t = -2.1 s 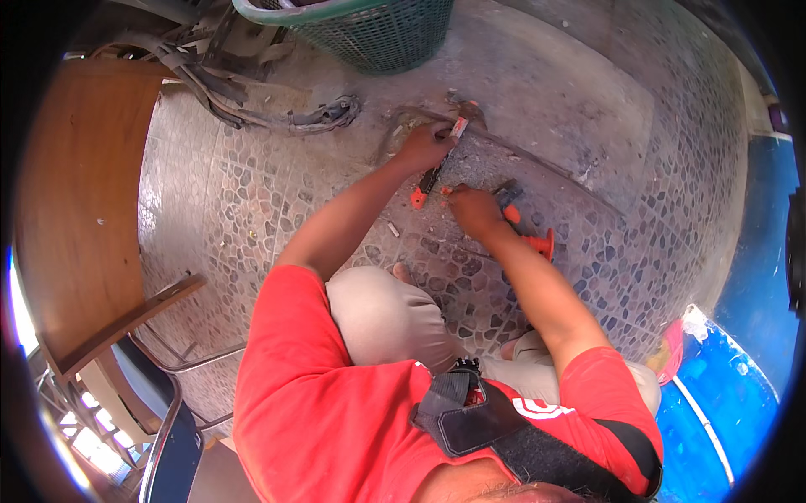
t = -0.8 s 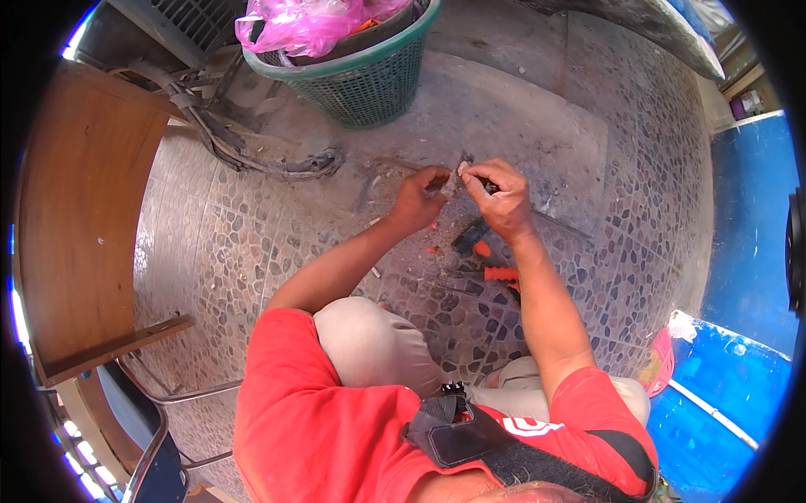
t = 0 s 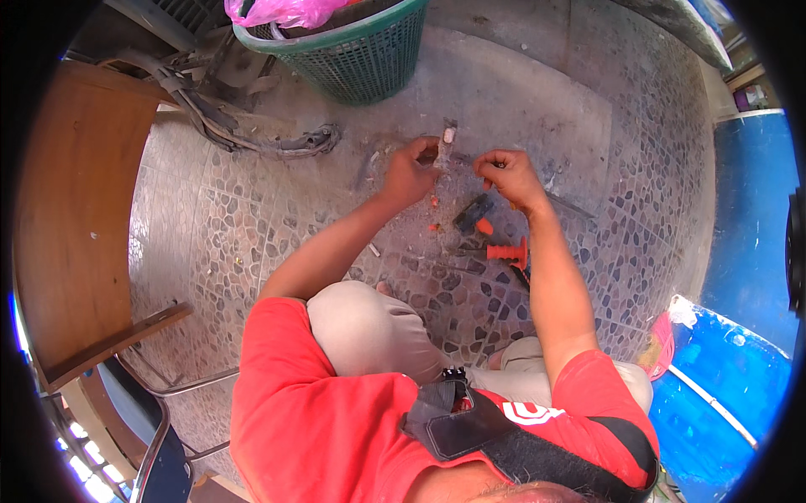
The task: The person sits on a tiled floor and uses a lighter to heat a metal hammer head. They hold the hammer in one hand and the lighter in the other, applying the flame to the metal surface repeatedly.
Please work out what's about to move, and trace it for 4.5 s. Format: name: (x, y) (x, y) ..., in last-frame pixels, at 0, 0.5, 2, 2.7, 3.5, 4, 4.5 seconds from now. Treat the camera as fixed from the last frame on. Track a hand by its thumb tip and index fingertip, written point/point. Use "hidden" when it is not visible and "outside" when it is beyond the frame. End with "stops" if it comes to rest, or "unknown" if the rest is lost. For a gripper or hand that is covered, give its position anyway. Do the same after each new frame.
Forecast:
claw hammer with orange and black handle: (443, 151) (408, 134) (420, 151) (432, 155) (442, 169) (442, 162) (439, 160)
left hand: (443, 165)/(441, 150) (415, 135)/(411, 128) (424, 165)/(425, 151) (438, 170)/(434, 159) (442, 184)/(442, 170) (443, 177)/(442, 165) (443, 174)/(438, 161)
right hand: (478, 167)/(475, 167) (461, 187)/(460, 180) (439, 141)/(439, 138) (453, 155)/(451, 154) (459, 173)/(460, 156) (457, 169)/(457, 155) (458, 157)/(457, 154)

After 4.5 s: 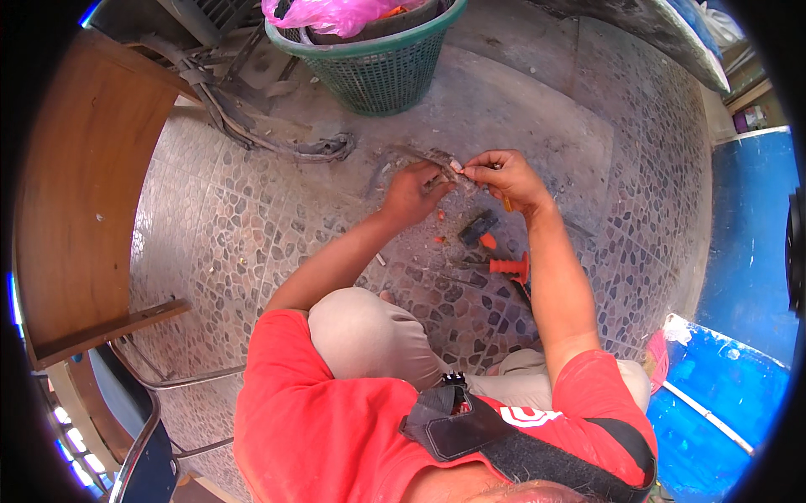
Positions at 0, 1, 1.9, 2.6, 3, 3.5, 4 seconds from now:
amber lighter: (508, 202) (509, 199) (491, 200) (495, 195) stops
right hand: (468, 171)/(466, 168) (470, 163)/(467, 163) (456, 162)/(449, 161) stops

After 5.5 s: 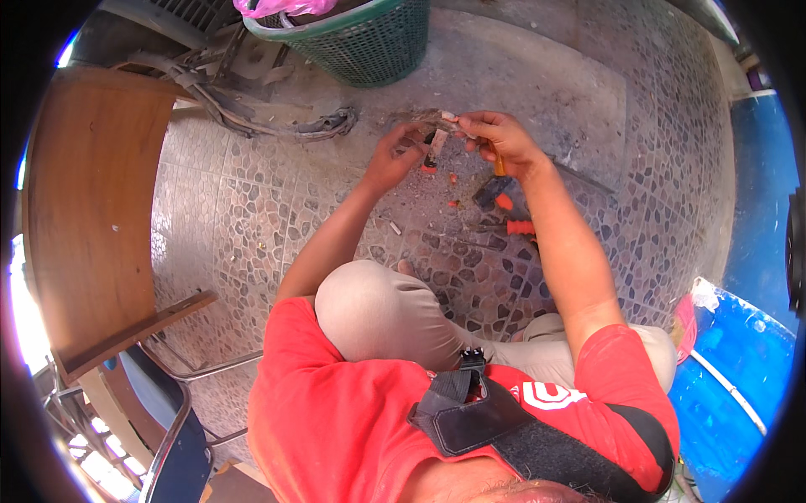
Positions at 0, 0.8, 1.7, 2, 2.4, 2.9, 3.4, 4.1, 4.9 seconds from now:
claw hammer with orange and black handle: (438, 137) (425, 140) (391, 126) (407, 143) (420, 139) (418, 136) (414, 135) (419, 135) (439, 108)
amber lighter: (497, 162) (488, 167) (486, 180) (485, 184) (490, 170) hidden hidden (486, 170) (501, 138)
small orange plastic fragment: (453, 179) (453, 179) (457, 177) (453, 149) (453, 127) (449, 123) (445, 121) (452, 120) (472, 184)
left hand: (424, 150)/(426, 128) (433, 149)/(434, 132) (397, 121)/(396, 114) (432, 137)/(426, 129) (450, 136)/(450, 132) (450, 133)/(449, 128) (446, 129)/(445, 123) (442, 122)/(447, 122) (437, 122)/(446, 94)
right hand: (463, 119)/(457, 123) (461, 125)/(452, 134) (456, 176)/(458, 176) (455, 147)/(451, 148) (458, 128)/(452, 129) (453, 124)/(450, 124) (450, 119)/(444, 121) (459, 114)/(452, 118) (489, 102)/(476, 103)

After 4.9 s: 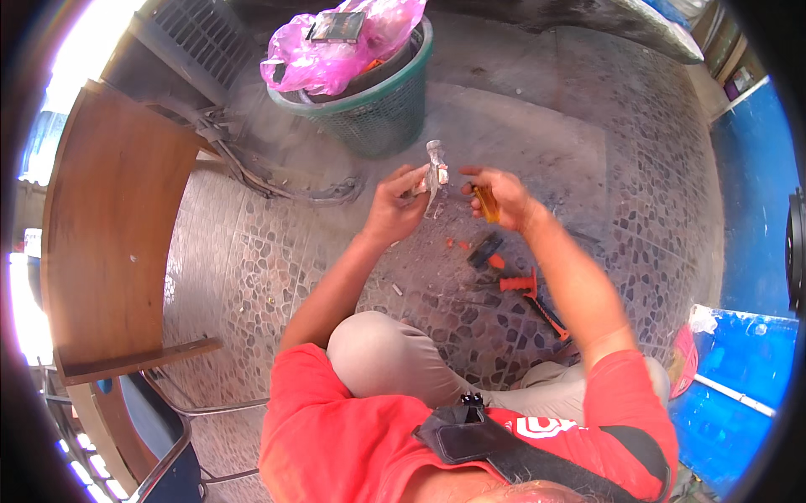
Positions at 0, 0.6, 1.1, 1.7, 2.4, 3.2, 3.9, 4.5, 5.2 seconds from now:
claw hammer with orange and black handle: (431, 180) (528, 170) (504, 196) (441, 181) (442, 180) (460, 186) (466, 185) (469, 186) (473, 185)
amber lighter: (486, 202) (589, 195) (577, 205) (527, 228) (522, 220) (528, 219) (531, 222) (532, 223) (536, 226)
left hand: (429, 192)/(436, 167) (488, 164)/(458, 118) (480, 169)/(490, 178) (425, 157)/(433, 172) (423, 159)/(428, 172) (445, 161)/(447, 173) (452, 157)/(454, 172) (458, 156)/(459, 173) (461, 155)/(461, 173)
right hand: (474, 170)/(464, 172) (552, 151)/(542, 166) (563, 168)/(534, 183) (515, 205)/(497, 207) (516, 187)/(506, 219) (527, 194)/(515, 223) (530, 198)/(511, 223) (533, 199)/(519, 227) (535, 201)/(521, 230)

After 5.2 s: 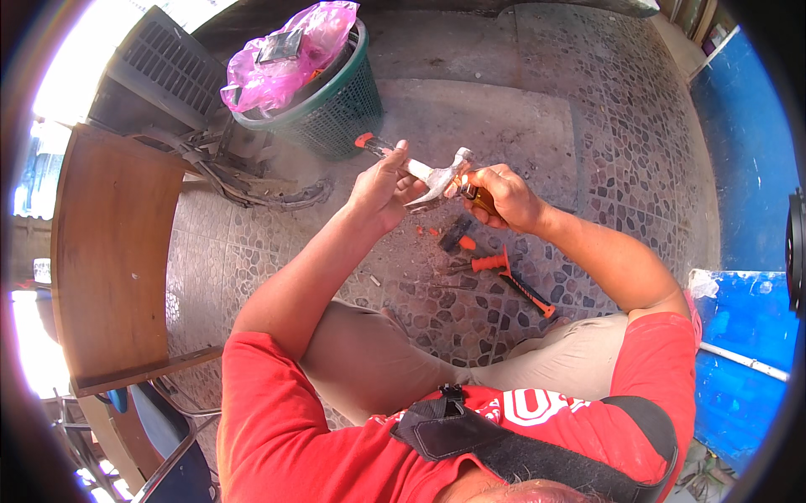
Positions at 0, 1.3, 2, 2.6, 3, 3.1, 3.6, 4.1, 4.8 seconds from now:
amber lighter: (481, 199) (483, 201) (483, 200) (484, 202) (487, 200) (486, 199) (503, 180) (515, 188) (516, 183)
left hand: (402, 142)/(406, 159) (409, 142)/(409, 158) (410, 144)/(414, 159) (412, 145)/(417, 160) (408, 147)/(416, 161) (408, 147)/(416, 161) (409, 148)/(416, 162) (414, 148)/(418, 162) (412, 152)/(422, 166)
right hand: (476, 174)/(467, 204) (476, 176)/(469, 207) (476, 175)/(471, 208) (477, 176)/(472, 208) (479, 173)/(473, 206) (480, 169)/(472, 203) (503, 144)/(493, 182) (511, 160)/(515, 193) (498, 190)/(518, 194)

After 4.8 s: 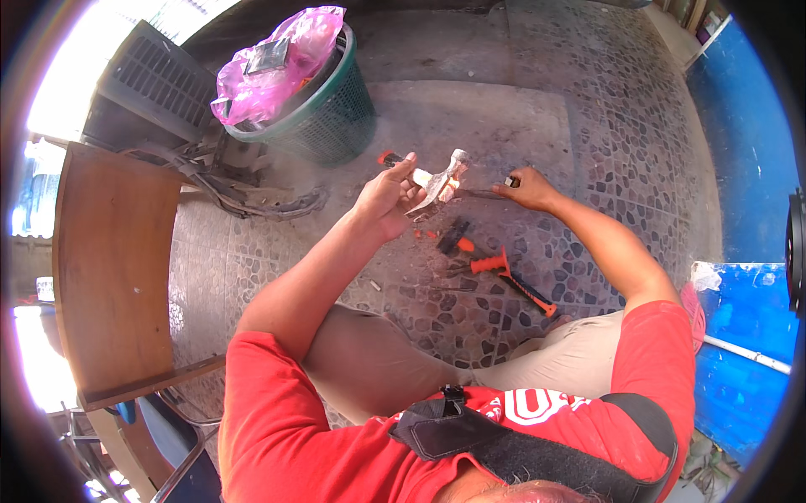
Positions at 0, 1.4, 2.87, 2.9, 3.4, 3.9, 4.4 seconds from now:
amber lighter: (513, 182) (509, 191) (525, 202) stops
right hand: (494, 190)/(515, 194) (490, 198)/(512, 200) (515, 212)/(532, 205) (515, 212)/(532, 205) (518, 208)/(536, 203) stops

